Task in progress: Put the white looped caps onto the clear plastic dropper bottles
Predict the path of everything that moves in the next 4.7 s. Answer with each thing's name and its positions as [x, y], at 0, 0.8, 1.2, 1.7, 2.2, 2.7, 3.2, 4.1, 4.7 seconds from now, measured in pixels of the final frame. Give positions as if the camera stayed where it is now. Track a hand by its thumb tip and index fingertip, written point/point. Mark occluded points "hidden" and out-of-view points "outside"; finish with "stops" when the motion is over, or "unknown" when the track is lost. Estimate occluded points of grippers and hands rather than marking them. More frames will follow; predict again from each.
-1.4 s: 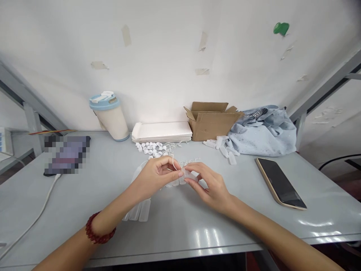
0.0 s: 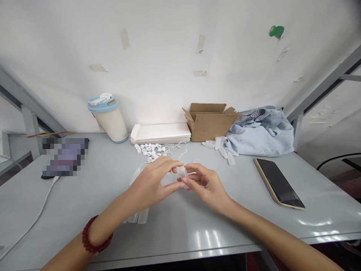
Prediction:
clear plastic dropper bottle: [184, 176] [181, 189] [158, 221] [151, 215] stops
white looped cap: [181, 170] [179, 179] [160, 205] [153, 201] stops
clear plastic dropper bottle: [230, 159] [230, 159] [230, 159] [230, 159] [230, 159] [230, 159] [230, 159] [227, 155] [201, 157]
left hand: [182, 181]/[184, 168] [176, 193]/[181, 181] [147, 227]/[163, 210] [145, 220]/[156, 205] [145, 219]/[157, 199] [143, 223]/[159, 197] [162, 158]/[167, 160] [160, 156]/[162, 157] [165, 159]/[165, 161]
right hand: [184, 180]/[182, 171] [180, 185]/[181, 180] [173, 217]/[162, 214] [174, 218]/[165, 212] [175, 219]/[167, 214] [175, 219]/[167, 214] [198, 161]/[193, 165] [225, 159]/[229, 156] [199, 159]/[199, 156]

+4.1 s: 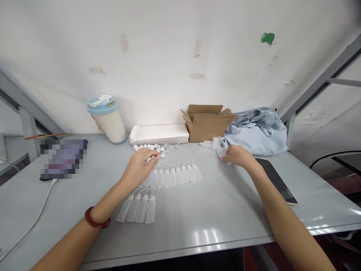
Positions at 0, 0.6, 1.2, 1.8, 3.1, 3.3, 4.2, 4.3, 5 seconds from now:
clear plastic dropper bottle: [224, 154] [199, 157] [181, 177] [184, 177] [182, 177] [182, 178] [159, 215] [158, 214] [159, 211]
white looped cap: [155, 156] [161, 159] [175, 171] [179, 172] [181, 172] [181, 173] [159, 202] stops
left hand: [159, 156]/[161, 157] [164, 159]/[164, 161] [173, 171]/[177, 173] [176, 176]/[183, 175] [184, 189]/[184, 175] [185, 191]/[182, 178] [155, 223]/[161, 210] [154, 221]/[160, 208] [157, 195]/[160, 186]
right hand: [222, 159]/[226, 156] [196, 159]/[197, 156] [183, 184]/[180, 176] [184, 181]/[178, 169] [180, 181]/[183, 176] [179, 182]/[184, 177] [169, 229]/[162, 210] [170, 228]/[162, 209] [171, 217]/[165, 207]

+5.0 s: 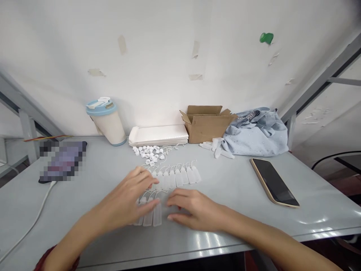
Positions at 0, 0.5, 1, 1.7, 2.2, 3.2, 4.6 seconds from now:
clear plastic dropper bottle: [218, 152] [217, 150] [217, 150] [206, 155] [185, 174] stops
white looped cap: hidden [163, 151] [160, 150] [163, 155] [177, 170] [178, 171] [184, 166]
left hand: [156, 197]/[159, 188] [161, 153]/[167, 156] [161, 150]/[164, 144] [166, 153]/[164, 152] [180, 168]/[180, 171] [179, 168]/[182, 170] [183, 181]/[186, 170]
right hand: [170, 220]/[164, 209] [214, 148]/[208, 146] [225, 153]/[213, 152] [203, 156]/[198, 151] [188, 178]/[180, 170] [187, 181]/[179, 170] [185, 171]/[183, 167]

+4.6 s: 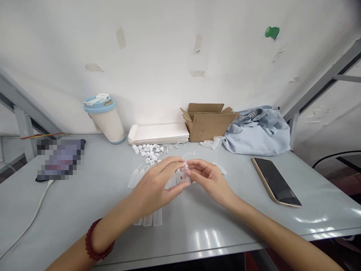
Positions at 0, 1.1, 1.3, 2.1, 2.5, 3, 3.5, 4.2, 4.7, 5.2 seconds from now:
clear plastic dropper bottle: [186, 175] [167, 214] stops
white looped cap: [185, 166] hidden hidden [165, 199] stops
clear plastic dropper bottle: [221, 169] [221, 169] [221, 169] [219, 162] [219, 160] [210, 150] [194, 158] [190, 165] [188, 169] [188, 171]
white looped cap: hidden hidden hidden hidden [162, 150] [161, 149] [170, 162] [177, 166] [179, 168] [181, 170]
left hand: [184, 181]/[187, 169] [163, 220]/[169, 209] [162, 219]/[169, 207] [163, 155]/[167, 154] [162, 151]/[163, 156] [162, 154]/[163, 156] [172, 163]/[174, 164] [177, 166]/[178, 167] [182, 167]/[177, 170] [183, 169]/[180, 175]
right hand: [186, 171]/[184, 166] [174, 219]/[171, 214] [174, 219]/[169, 214] [202, 163]/[199, 162] [222, 165]/[218, 159] [204, 154]/[201, 147] [197, 159]/[195, 155] [194, 164]/[193, 162] [191, 168]/[189, 168] [188, 173]/[187, 170]

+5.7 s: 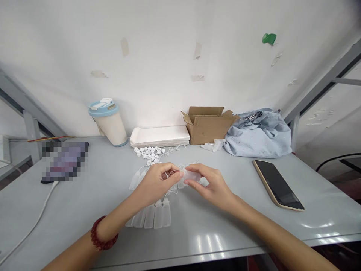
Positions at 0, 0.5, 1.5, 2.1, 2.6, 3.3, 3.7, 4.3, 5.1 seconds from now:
clear plastic dropper bottle: [191, 176] [188, 175] [181, 221] [175, 215] stops
white looped cap: [183, 173] [187, 169] [180, 205] [175, 201] stops
clear plastic dropper bottle: hidden hidden hidden hidden [218, 147] [218, 147] [218, 147] [204, 154] [184, 175]
white looped cap: hidden hidden hidden hidden hidden hidden [160, 156] [168, 162] [179, 171]
left hand: [184, 172]/[181, 181] [187, 177]/[185, 174] [176, 230]/[183, 213] [172, 220]/[178, 205] [171, 225]/[178, 209] [167, 154]/[172, 155] [162, 157]/[166, 158] [170, 163]/[171, 163] [178, 172]/[183, 173]
right hand: [186, 182]/[185, 172] [188, 175]/[185, 171] [185, 213]/[190, 222] [181, 215]/[179, 210] [180, 217]/[177, 209] [223, 148]/[214, 144] [222, 151]/[213, 146] [203, 155]/[203, 151] [188, 180]/[182, 170]

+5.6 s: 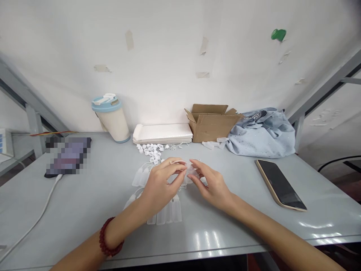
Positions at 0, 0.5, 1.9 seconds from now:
clear plastic dropper bottle: [191, 171] [191, 174] [196, 201]
white looped cap: [186, 167] [187, 168] [194, 187]
left hand: [183, 170]/[190, 171] [187, 169]/[189, 169] [191, 209]/[194, 196]
right hand: [192, 176]/[189, 161] [192, 179]/[186, 165] [195, 194]/[196, 198]

